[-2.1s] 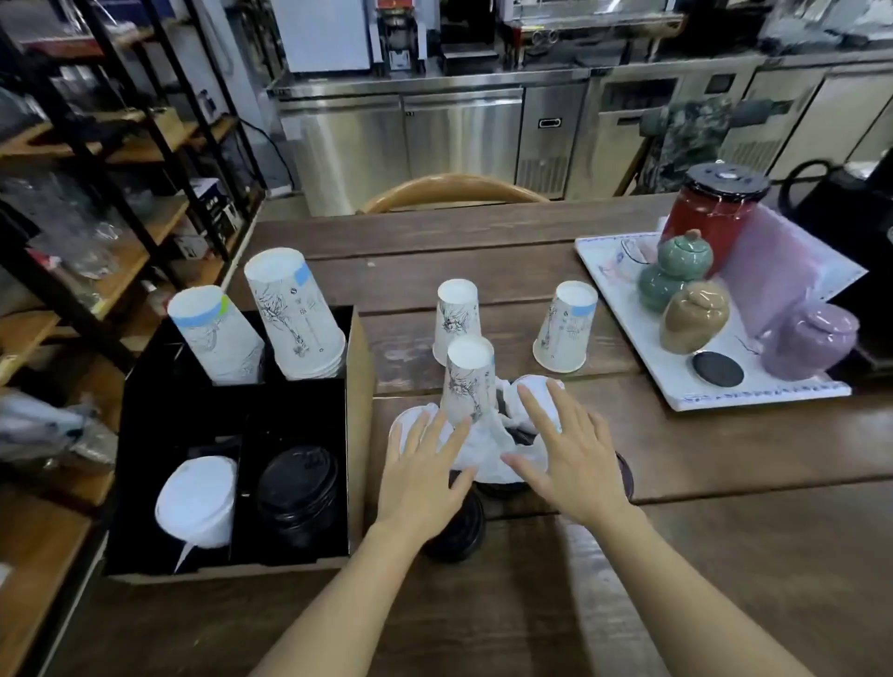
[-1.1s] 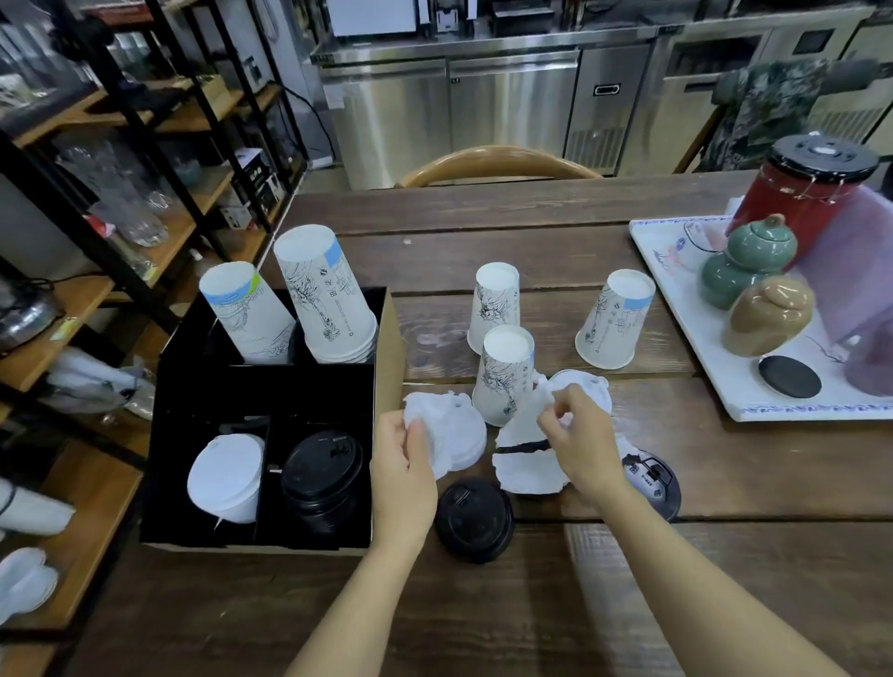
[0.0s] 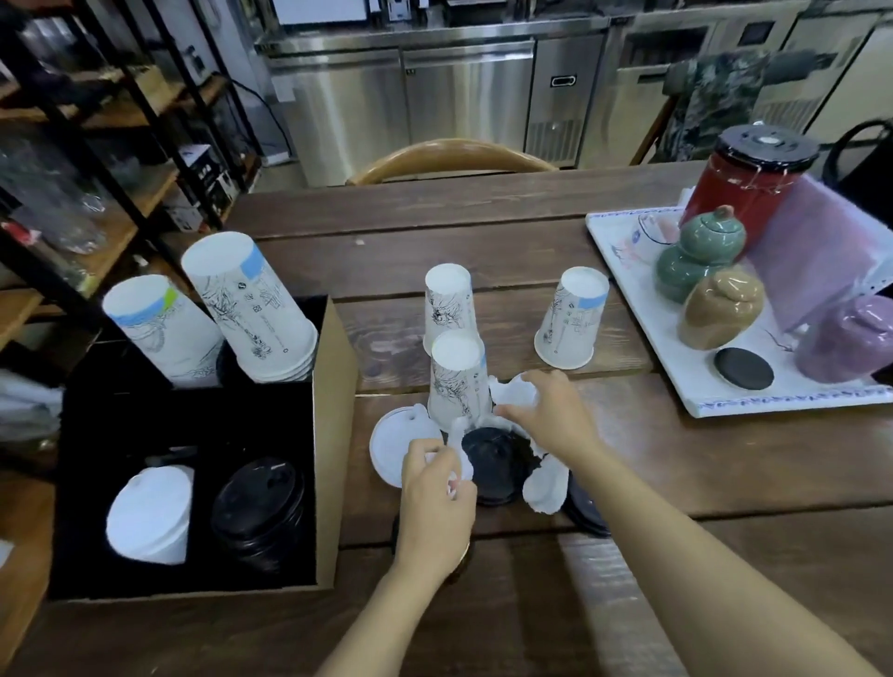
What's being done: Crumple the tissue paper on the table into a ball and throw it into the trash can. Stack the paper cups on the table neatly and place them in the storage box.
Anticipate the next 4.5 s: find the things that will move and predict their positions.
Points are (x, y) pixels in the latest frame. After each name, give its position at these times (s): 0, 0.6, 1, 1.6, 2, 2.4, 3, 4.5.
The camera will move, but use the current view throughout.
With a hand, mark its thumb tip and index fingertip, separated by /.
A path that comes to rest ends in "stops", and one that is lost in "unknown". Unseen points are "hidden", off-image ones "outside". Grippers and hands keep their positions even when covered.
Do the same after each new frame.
white tissue paper: (459, 458) (472, 509) (495, 540) (398, 644) outside outside outside hidden
white tissue paper: (541, 475) (571, 506) (584, 530) outside hidden hidden outside hidden
left hand: (451, 480)/(449, 491) (434, 493)/(452, 501) (463, 510)/(478, 520) (392, 572)/(381, 577) outside outside outside outside
right hand: (495, 402)/(521, 375) (551, 413)/(547, 398) (560, 469)/(571, 465) (463, 523)/(462, 506) outside outside outside outside

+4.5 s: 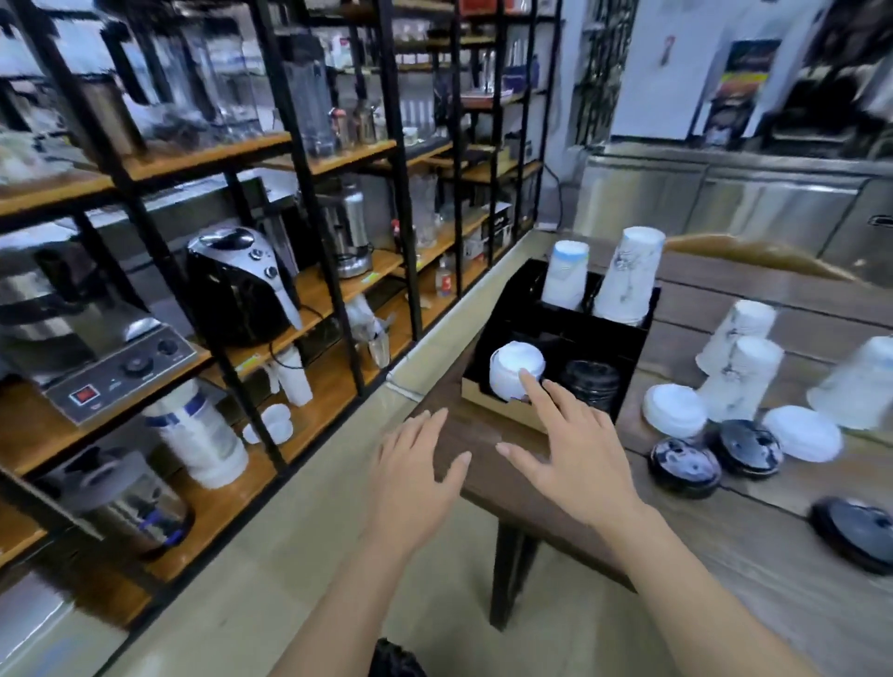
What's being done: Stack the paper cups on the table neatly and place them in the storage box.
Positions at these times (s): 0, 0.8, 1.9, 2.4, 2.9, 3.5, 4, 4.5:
white printed paper cup: (741, 378) (741, 378) (794, 325) (803, 262) (741, 335) (754, 313) outside (863, 386)
left hand: (467, 447)/(446, 402) (748, 390)/(727, 354) (806, 306)/(799, 289) (810, 238)/(815, 233) (740, 298)/(747, 298) (737, 291)/(740, 301) outside (841, 342)/(840, 358)
right hand: (501, 443)/(521, 373) (788, 405)/(801, 362) (787, 310)/(819, 289) (792, 261)/(813, 246) (734, 331)/(769, 300) (744, 311)/(784, 283) outside (854, 401)/outside

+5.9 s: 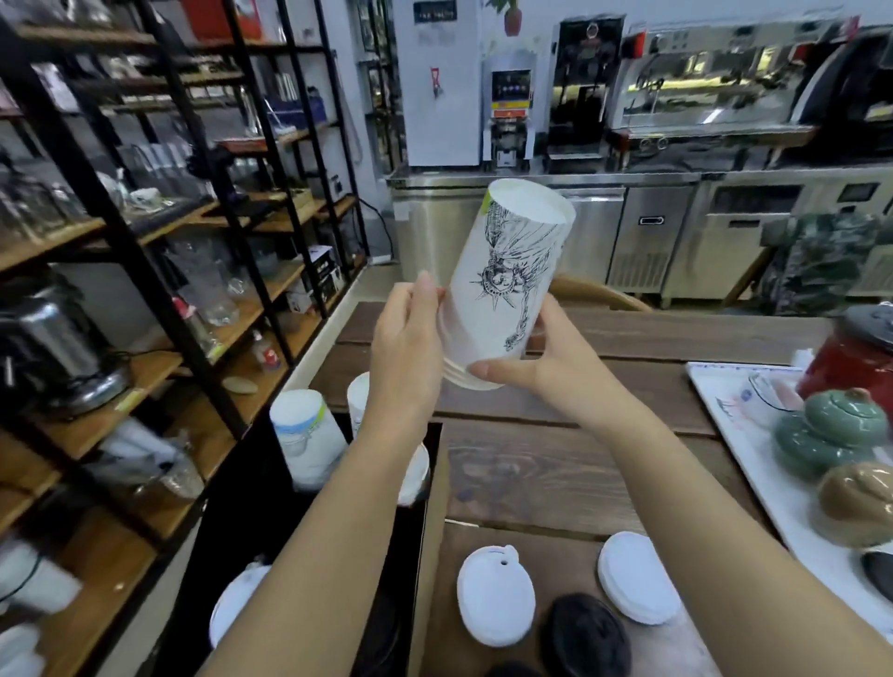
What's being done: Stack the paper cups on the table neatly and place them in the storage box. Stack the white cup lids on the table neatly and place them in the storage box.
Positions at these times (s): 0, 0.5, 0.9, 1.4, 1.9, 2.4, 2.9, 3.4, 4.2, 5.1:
white printed paper cup: (502, 279) (376, 352) (379, 406) (381, 416) stops
white cup lid: (495, 595) (495, 595) (495, 595) (495, 595) (495, 595) (497, 586) (620, 535) (638, 558) (628, 556) (374, 578)
white cup lid: (639, 576) (639, 576) (639, 576) (639, 576) (639, 576) (639, 576) (639, 576) (639, 576) (626, 593) (381, 636)
left hand: (427, 268)/(459, 298) (312, 353)/(346, 369) (336, 374)/(361, 399) (339, 385)/(354, 400) (482, 576)/(455, 527) (475, 591)/(482, 584) (603, 527)/(593, 520) (621, 548)/(613, 546) (624, 551)/(606, 548) (339, 564)/(353, 565)
right hand: (470, 370)/(497, 288) (364, 428)/(386, 360) (360, 430)/(385, 384) (397, 473)/(410, 412) (491, 559)/(520, 517) (505, 581)/(515, 552) (648, 528)/(649, 526) (661, 552)/(663, 555) (644, 541)/(651, 554) (399, 529)/(401, 549)

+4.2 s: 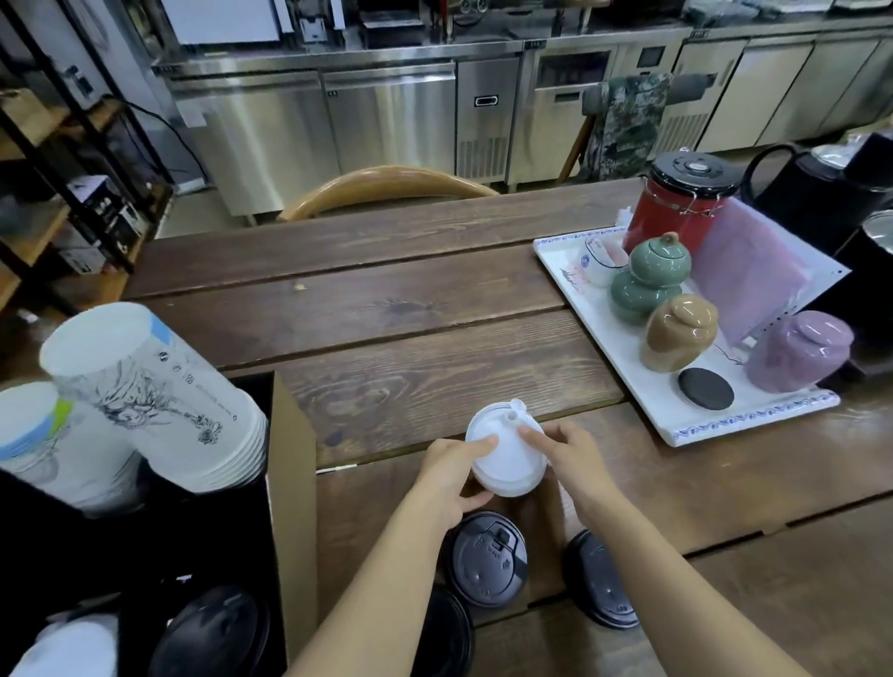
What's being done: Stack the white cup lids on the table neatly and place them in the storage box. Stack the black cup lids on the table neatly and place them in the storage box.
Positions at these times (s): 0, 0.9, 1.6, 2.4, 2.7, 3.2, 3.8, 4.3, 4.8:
white cup lid: (505, 444) (166, 640) outside outside outside outside stops
white cup lid: (508, 479) outside hidden hidden hidden hidden hidden hidden hidden
black cup lid: (442, 635) (442, 635) (442, 635) (442, 635) (442, 635) (442, 635) (442, 635) (429, 624) (429, 604)
left hand: (500, 442)/(485, 443) (111, 627)/(149, 608) outside outside outside outside (303, 588)/(301, 555) (411, 627)/(371, 607) (406, 613)/(381, 579)
right hand: (516, 426)/(525, 435) (198, 544)/(213, 565) outside/(25, 633) outside/(65, 625) outside/(64, 653) outside/(57, 625) (338, 528)/(346, 525) (442, 621)/(469, 664) (436, 603)/(458, 552)

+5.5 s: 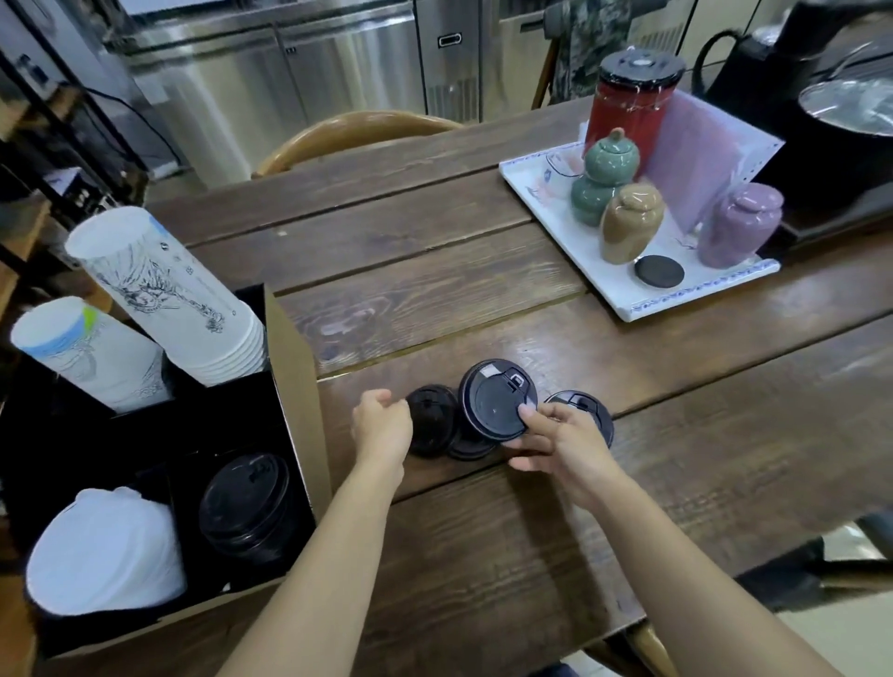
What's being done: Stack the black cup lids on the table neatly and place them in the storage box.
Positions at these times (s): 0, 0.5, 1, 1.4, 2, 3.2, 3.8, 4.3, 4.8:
black cup lid: (430, 419) (432, 423) (445, 421) (463, 430) (466, 439) (461, 424) (471, 439) (420, 434) (218, 478)
black cup lid: (498, 398) (445, 413) (449, 401) (465, 417) (468, 424) (474, 419) (471, 422) (417, 414) (224, 447)
black cup lid: (582, 416) (582, 416) (582, 416) (582, 416) (582, 416) (452, 429) (473, 451) (426, 443) (245, 481)
left hand: (397, 398)/(389, 390) (400, 380)/(400, 391) (433, 386)/(425, 381) (452, 399)/(444, 392) (472, 427)/(449, 414) (445, 387)/(456, 413) (472, 420)/(448, 423) (415, 409)/(399, 409) (193, 428)/(214, 430)
right hand: (515, 409)/(520, 418) (452, 412)/(471, 416) (460, 401)/(480, 409) (474, 417)/(499, 431) (469, 428)/(473, 413) (466, 453)/(477, 370) (464, 414)/(494, 372) (428, 398)/(426, 383) (243, 430)/(266, 412)

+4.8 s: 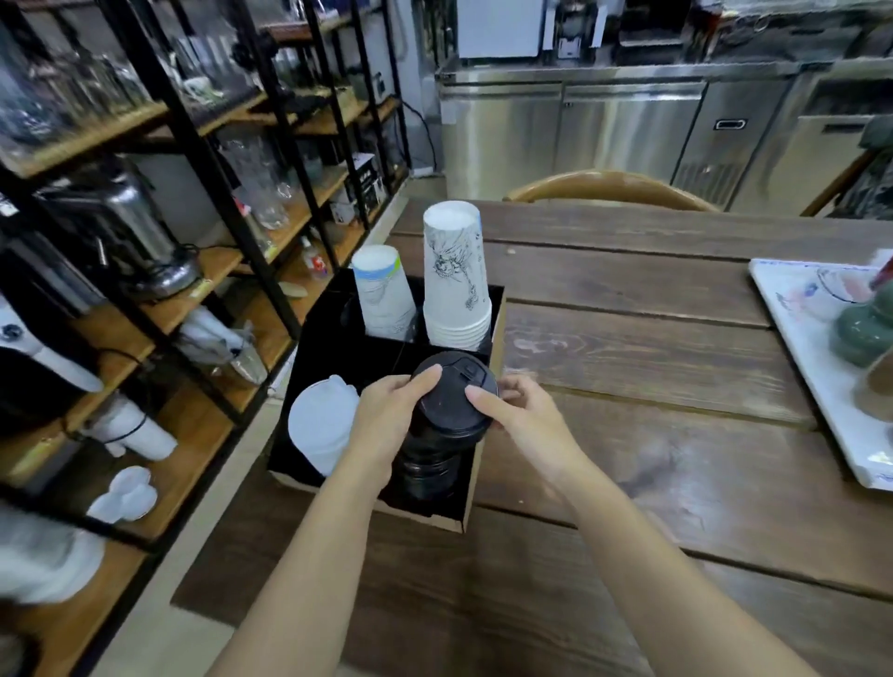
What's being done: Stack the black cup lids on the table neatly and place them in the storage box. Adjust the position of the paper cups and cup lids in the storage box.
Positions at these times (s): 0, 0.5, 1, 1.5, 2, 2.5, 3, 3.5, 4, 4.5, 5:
black cup lid: (452, 410) (425, 426) (424, 431) (424, 437) hidden hidden hidden hidden hidden hidden hidden
black cup lid: (453, 392) (423, 410) (422, 415) (422, 421) stops
black cup lid: (451, 424) (422, 439) (420, 443) (420, 449) hidden hidden hidden hidden hidden hidden hidden
left hand: (437, 368)/(443, 377) (407, 386)/(413, 405) (413, 393)/(407, 406) (409, 407)/(415, 413) (387, 374)/(385, 375) (396, 225)/(405, 226) (423, 230)/(437, 224) (330, 229)/(353, 243) (342, 227)/(375, 263) (344, 242)/(363, 257) (352, 237)/(391, 258)
right hand: (469, 387)/(479, 383) (431, 400)/(450, 409) (432, 406)/(450, 412) (426, 408)/(448, 404) (450, 366)/(466, 364) (443, 310)/(472, 241) (429, 309)/(448, 235) (384, 318)/(380, 277) (339, 325)/(391, 271) (361, 313)/(386, 273) (371, 324)/(379, 279)

